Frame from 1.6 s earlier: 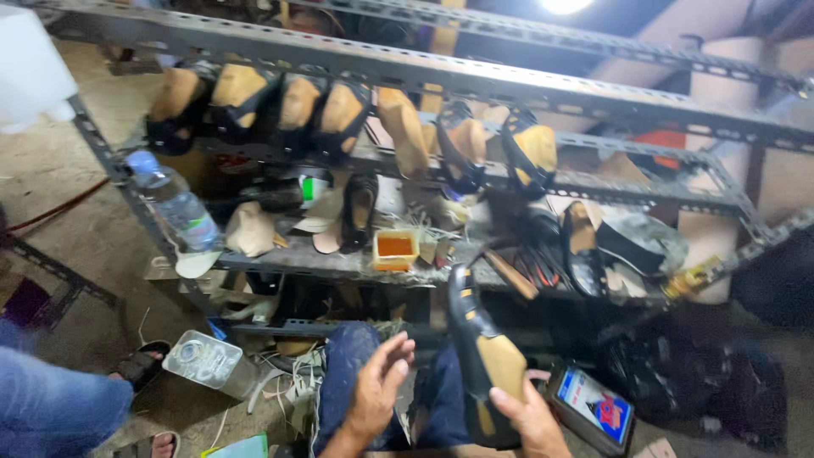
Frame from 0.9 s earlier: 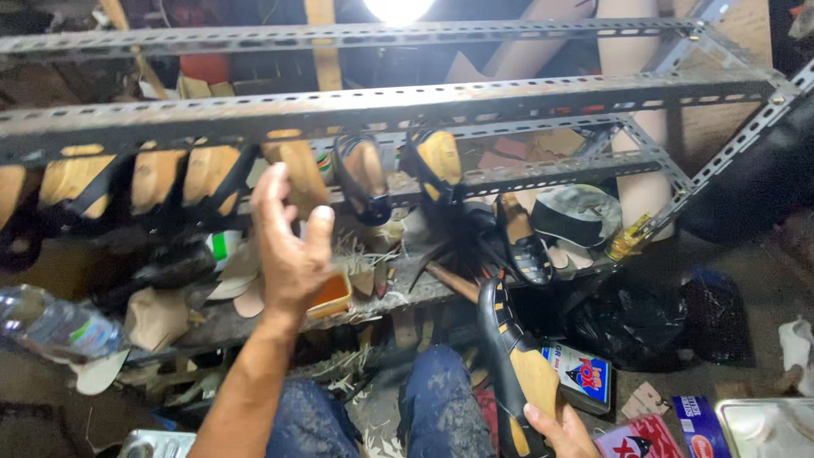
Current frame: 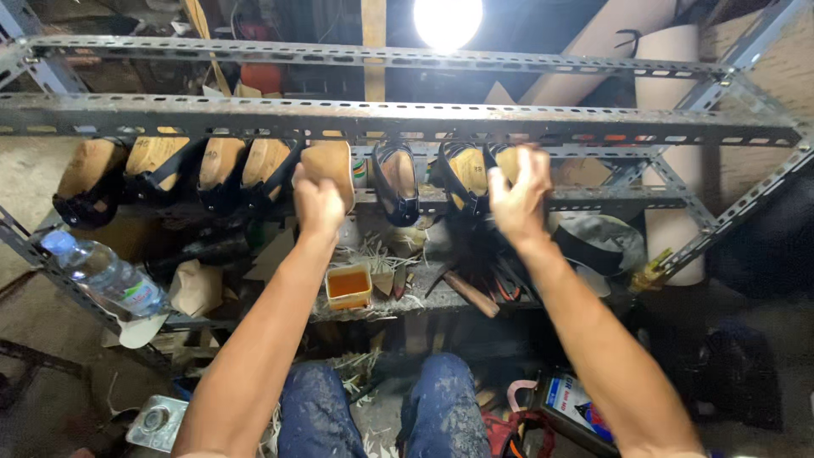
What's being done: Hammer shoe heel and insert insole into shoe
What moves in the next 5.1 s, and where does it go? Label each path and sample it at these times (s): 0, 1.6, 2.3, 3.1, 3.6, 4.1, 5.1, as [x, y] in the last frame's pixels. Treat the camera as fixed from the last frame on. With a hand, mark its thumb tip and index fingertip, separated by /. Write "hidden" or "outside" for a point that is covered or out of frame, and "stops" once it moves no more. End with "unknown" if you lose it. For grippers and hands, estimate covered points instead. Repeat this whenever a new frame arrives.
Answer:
black loafer on yellow wooden last: [506, 172] [524, 169] [464, 187] [372, 176] stops
black strappy shoe on brown last: [397, 182] [397, 182] [370, 226] [431, 191] [429, 172] [429, 172] [456, 177]
bare wooden shoe last: [328, 172] [401, 455] outside outside stops
black woven loafer on wooden last: [542, 259] [542, 259] [542, 259] [542, 259] [538, 247] [529, 327] [377, 377]
left hand: [335, 186]/[305, 168] [378, 456]/[388, 435] [369, 252]/[344, 221] [444, 212]/[419, 182] [444, 224]/[404, 177] [440, 349]/[436, 320] [356, 399]/[357, 368]
right hand: [496, 175]/[518, 151] [518, 189]/[544, 166] [462, 200]/[473, 196] [489, 334]/[488, 316] [525, 260]/[550, 242] [525, 372]/[539, 327] [443, 176]/[440, 168]

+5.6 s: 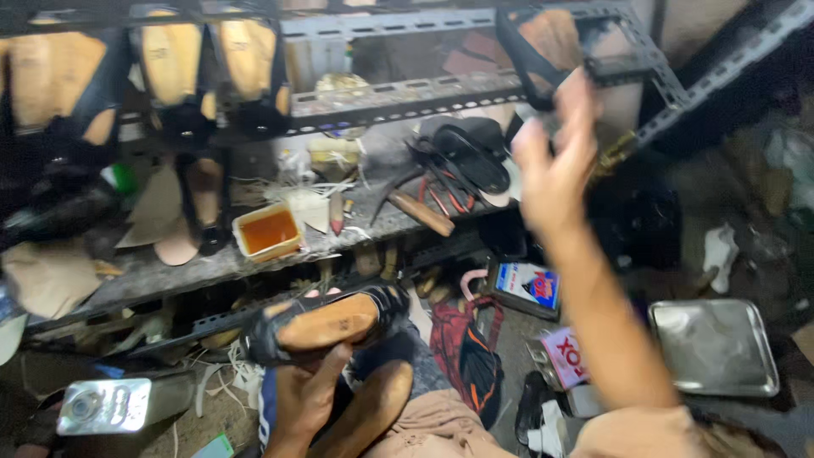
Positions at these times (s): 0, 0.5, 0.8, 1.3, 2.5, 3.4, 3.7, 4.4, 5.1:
bare wooden shoe last: [373, 407] [382, 410] [376, 411] outside stops
black woven loafer on wooden last: [326, 324] [477, 296] [461, 166] [457, 159] [368, 359] [298, 409] [285, 411] [277, 413] [277, 413]
black woven loafer on wooden last: [206, 201] [206, 201] [206, 201] [206, 201] [283, 426] [293, 448] [287, 430] [264, 412] [260, 413]
left hand: [349, 350]/[329, 313] [384, 456]/[360, 377] outside/[364, 393] [236, 252]/[193, 227] outside/[306, 389] [247, 437]/[283, 382] [232, 422]/[272, 373] [209, 413]/[242, 374] [193, 428]/[253, 369]
right hand: [522, 147]/[570, 99] [457, 294]/[436, 292] [458, 165]/[457, 155] [453, 185]/[480, 153] [424, 353]/[402, 317] [392, 369]/[377, 346] [393, 371]/[380, 351] [397, 377]/[382, 354] outside/[337, 452]

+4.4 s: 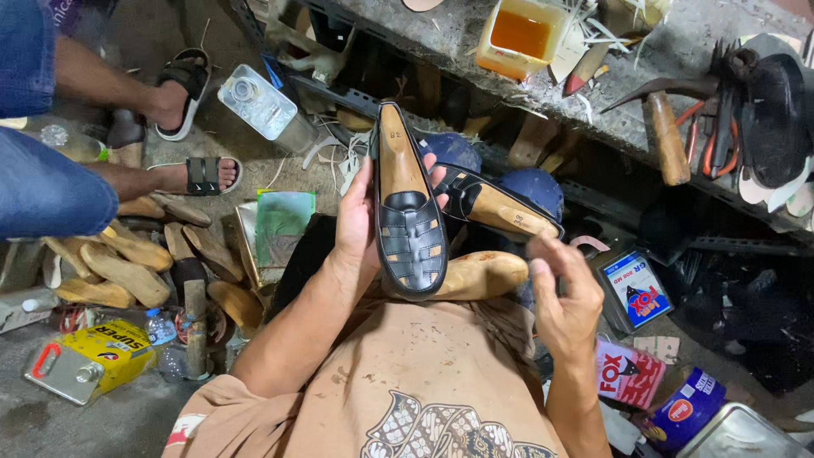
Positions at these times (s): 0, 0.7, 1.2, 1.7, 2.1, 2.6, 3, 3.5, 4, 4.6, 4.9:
black woven loafer on wooden last: [499, 207] [499, 207] [499, 207] [499, 207] [499, 207] [499, 207] [477, 173] [383, 195] [387, 195] [444, 227] [445, 247]
black woven loafer on wooden last: [408, 201] [418, 198] [431, 254] [486, 268] outside outside outside hidden hidden hidden hidden
left hand: [370, 165]/[411, 155] [369, 165]/[438, 156] [403, 202]/[486, 206] [427, 233]/[474, 253] [394, 168]/[418, 138] [310, 184]/[317, 160] [336, 179]/[343, 154] [359, 158]/[415, 176] [355, 166]/[404, 178] [385, 196]/[483, 212] [394, 215]/[452, 241]
right hand: [541, 267]/[544, 237] [441, 318]/[443, 279] [500, 309]/[500, 276] [543, 325]/[515, 255] outside outside [473, 215]/[483, 159] [535, 229]/[515, 204] [522, 255]/[510, 232] [506, 263]/[493, 240] [460, 297]/[460, 256]

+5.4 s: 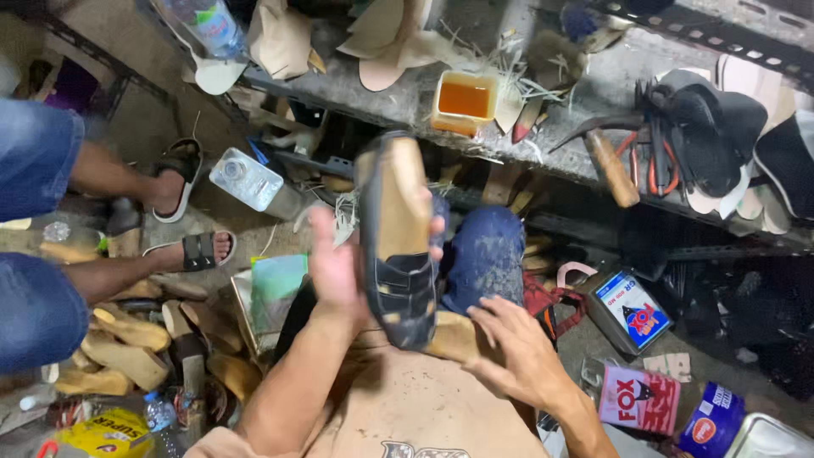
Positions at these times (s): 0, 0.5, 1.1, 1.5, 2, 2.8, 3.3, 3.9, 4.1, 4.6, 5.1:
black woven loafer on wooden last: [398, 242] [395, 238] [398, 237] [407, 253] [433, 266] [463, 254] [466, 253] [467, 256] [468, 252] [473, 253] [676, 165]
cobbler's hammer with wooden handle: [609, 165] [609, 165] [609, 165] [609, 165] [609, 165] [567, 293] [591, 306] [545, 301] [606, 203] [621, 164] [621, 164]
left hand: [338, 219]/[401, 187] [354, 209]/[415, 206] [356, 206]/[425, 208] [365, 206]/[439, 213] [435, 238]/[461, 246] [477, 280]/[483, 240] [479, 277]/[481, 238] [479, 275]/[482, 238] [477, 277]/[479, 240] [454, 264]/[454, 221] [369, 260]/[380, 238]
right hand: [473, 361]/[475, 314] [496, 335]/[496, 305] [491, 337]/[490, 309] [493, 336]/[491, 307] [585, 210]/[599, 189] [548, 287]/[546, 293] [574, 331]/[568, 331] [542, 299]/[541, 291] [590, 214]/[600, 201] [504, 257]/[504, 194] [629, 240]/[659, 181]

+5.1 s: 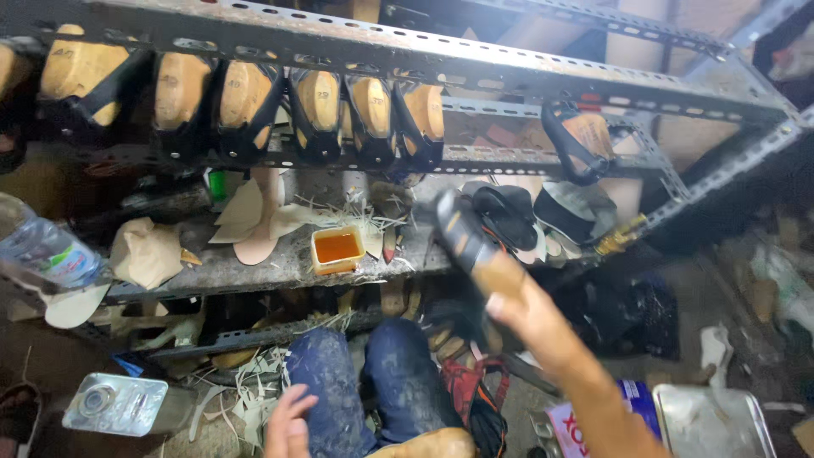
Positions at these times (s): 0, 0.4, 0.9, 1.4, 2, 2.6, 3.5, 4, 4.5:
black strappy shoe on brown last: [580, 140] [580, 140] [581, 138] [507, 138] [500, 145] [494, 151] [494, 151] [494, 151] hidden
bare wooden shoe last: [426, 447] [426, 447] [426, 447] [426, 447] [411, 452] [418, 207] [450, 224] stops
black woven loafer on wooden last: [483, 254] [469, 123] [461, 131] [461, 131] hidden hidden hidden hidden hidden
left hand: [297, 427]/[299, 398] [337, 423]/[345, 399] [328, 426]/[332, 404] [339, 437]/[341, 412] outside/[401, 437] [344, 389]/[339, 362] [315, 394]/[298, 369] [285, 413]/[270, 388] [443, 421]/[441, 443]
right hand: [485, 310]/[484, 263] [449, 108]/[456, 113] [574, 152]/[608, 132] [487, 154]/[518, 131] outside/[417, 415] [430, 250]/[443, 205] [509, 392]/[504, 392] [519, 318]/[521, 316] [540, 398]/[527, 383]

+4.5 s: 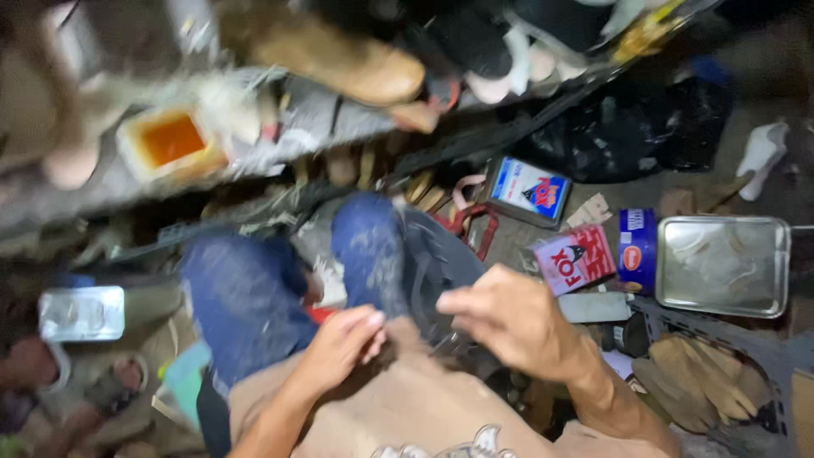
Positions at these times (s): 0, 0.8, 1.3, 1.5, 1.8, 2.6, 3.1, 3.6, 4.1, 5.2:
dark leather shoe upper: [439, 274] [295, 441] [344, 395] [345, 368] [339, 382] stops
green plastic packet: [186, 379] [186, 379] [186, 379] [186, 379] [210, 381] [71, 326] [253, 273] [262, 272] [231, 262] [239, 250]
flat rectangular metal tin: hidden [154, 442] [154, 442] [154, 442] [176, 423] outside [261, 340] [258, 343] [238, 357] [239, 346]
left hand: [375, 327]/[374, 348] [335, 385]/[314, 404] [233, 386]/[231, 396] [166, 422]/[142, 443] [212, 422]/[190, 443] outside/[88, 435] [349, 373]/[319, 334] [364, 363]/[321, 332] [239, 313]/[250, 315] [235, 302]/[249, 302]
right hand: [463, 328]/[448, 310] [330, 377]/[315, 335] [386, 353]/[368, 333] [391, 340]/[387, 324] [377, 318]/[374, 292] [274, 393]/[267, 312] [371, 261]/[372, 213] [335, 274]/[358, 279] [342, 296]/[335, 290] [294, 334]/[295, 330]

